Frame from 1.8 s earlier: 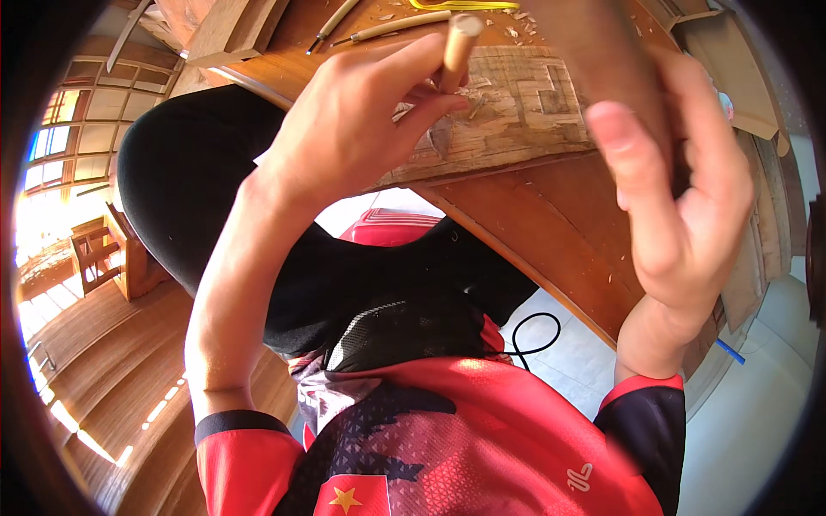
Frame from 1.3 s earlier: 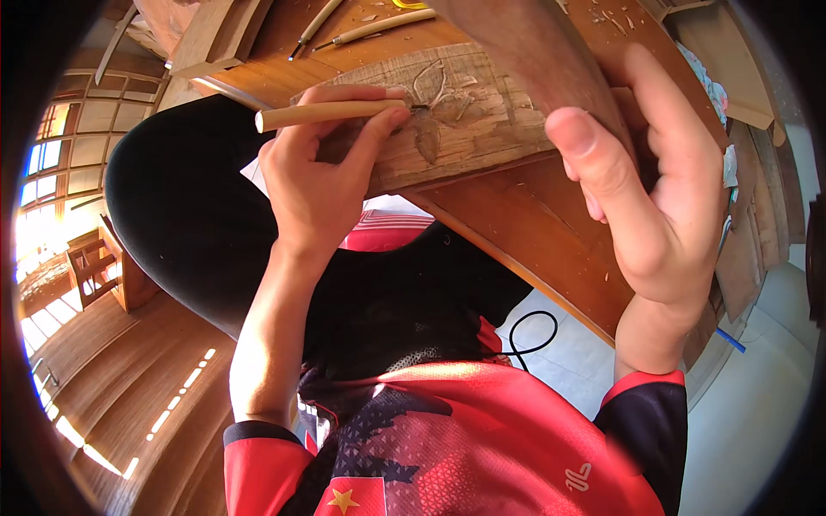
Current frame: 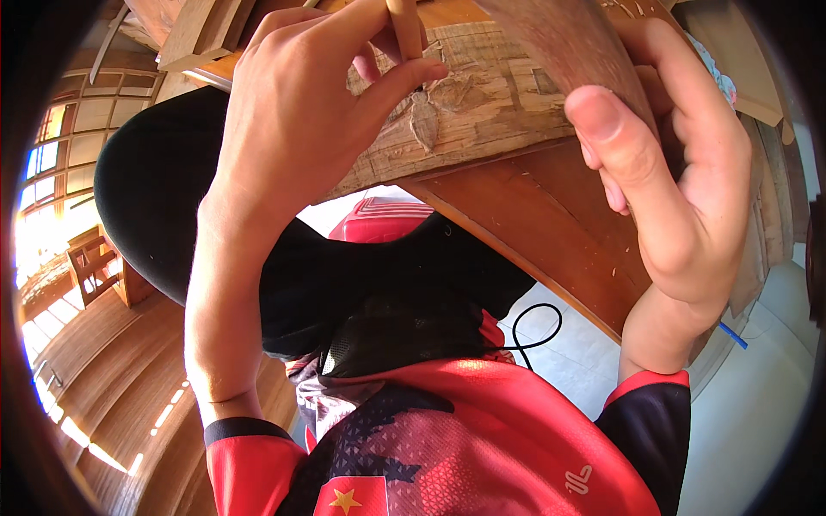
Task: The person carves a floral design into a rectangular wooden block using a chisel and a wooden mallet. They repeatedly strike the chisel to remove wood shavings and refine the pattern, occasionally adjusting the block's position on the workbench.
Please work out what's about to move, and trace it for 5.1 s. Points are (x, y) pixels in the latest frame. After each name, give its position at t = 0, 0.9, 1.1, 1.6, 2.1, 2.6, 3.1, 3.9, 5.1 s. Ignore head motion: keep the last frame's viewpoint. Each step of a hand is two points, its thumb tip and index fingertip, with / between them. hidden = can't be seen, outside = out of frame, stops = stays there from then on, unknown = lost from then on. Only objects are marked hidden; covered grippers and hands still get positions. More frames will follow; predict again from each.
wood-handled carving chisel: (407, 28) (423, 31) (408, 35) (421, 32) (408, 151) (283, 81) (422, 118) (435, 120) (379, 19)
long wooden mallet stick: (581, 58) (584, 63) (570, 63) (595, 66) (615, 52) (522, 53) (577, 28) (572, 37) (453, 17)
left hand: (415, 72)/(382, 50) (420, 72)/(401, 45) (414, 76)/(398, 50) (423, 80)/(410, 48) (414, 112)/(414, 107) (352, 91)/(351, 46) (351, 113)/(425, 84) (390, 117)/(414, 86) (380, 33)/(389, 22)
right hand: (566, 84)/(579, 55) (568, 100)/(588, 52) (567, 100)/(586, 49) (569, 95)/(600, 43) (575, 79)/(623, 47) (528, 35)/(491, 46) (590, 19)/(553, 36) (540, 54)/(543, 41) (468, 86)/(490, 46)

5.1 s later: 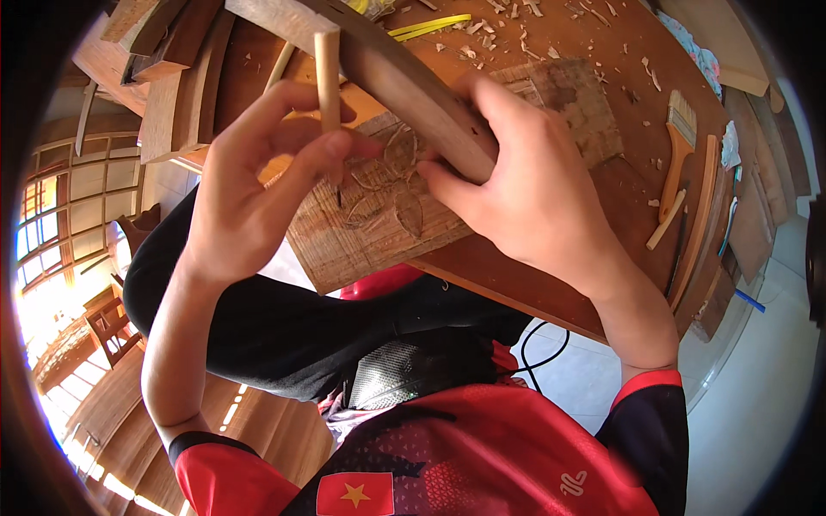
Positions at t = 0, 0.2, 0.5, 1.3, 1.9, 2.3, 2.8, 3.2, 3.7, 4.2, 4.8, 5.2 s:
wood-handled carving chisel: (330, 116) (314, 122) (429, 66) (447, 70) (463, 76) (477, 79) (483, 90) (487, 102) (478, 111) (473, 94) (470, 98) (458, 88)
long wooden mallet stick: (407, 88) (548, 82) (676, 59) (655, 70) (651, 77) (646, 88) (638, 94) (645, 87) (625, 103) (628, 97) (641, 96) (627, 108)
left hand: (334, 137)/(342, 113) (329, 149)/(337, 116) (427, 84)/(429, 60) (450, 71)/(473, 50) (461, 77)/(493, 89) (474, 72)/(505, 90) (480, 89)/(513, 105) (486, 102)/(529, 111) (484, 107)/(523, 115) (483, 98)/(499, 109) (475, 102)/(489, 122) (459, 91)/(476, 98)
right hand: (435, 163)/(451, 112) (486, 99)/(504, 66) (624, 34)/(627, 26) (629, 50)/(604, 29) (629, 62)/(606, 48) (639, 59)/(606, 51) (650, 78)/(609, 79) (651, 90)/(614, 93) (650, 119)/(615, 119) (630, 105)/(598, 108) (630, 89)/(600, 91) (585, 51)/(568, 65)

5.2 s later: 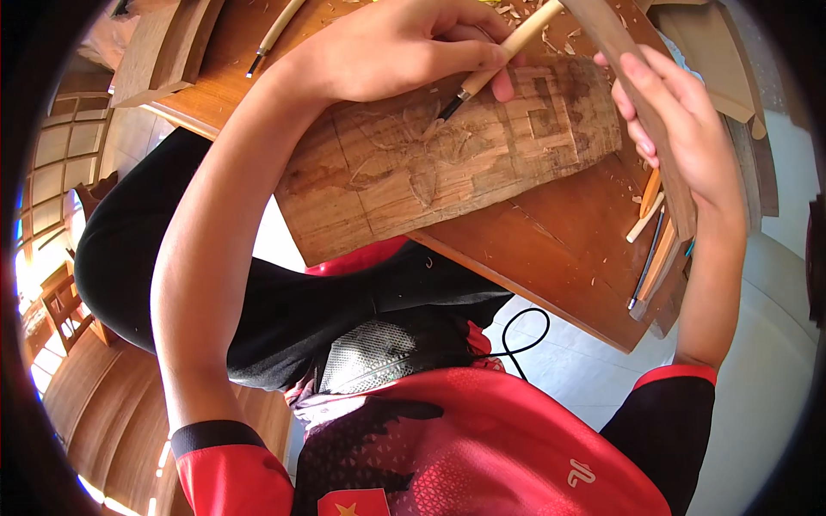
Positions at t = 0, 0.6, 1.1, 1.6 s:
wood-handled carving chisel: (503, 54) (481, 52) stops
long wooden mallet stick: (649, 110) (660, 97) (667, 88) (663, 101)
left hand: (509, 57)/(514, 70) (484, 49)/(493, 56) (486, 41)/(482, 63) (491, 38)/(479, 53)
right hand: (626, 52)/(597, 61) (625, 28)/(594, 31) (623, 22)/(593, 29) (633, 34)/(605, 47)

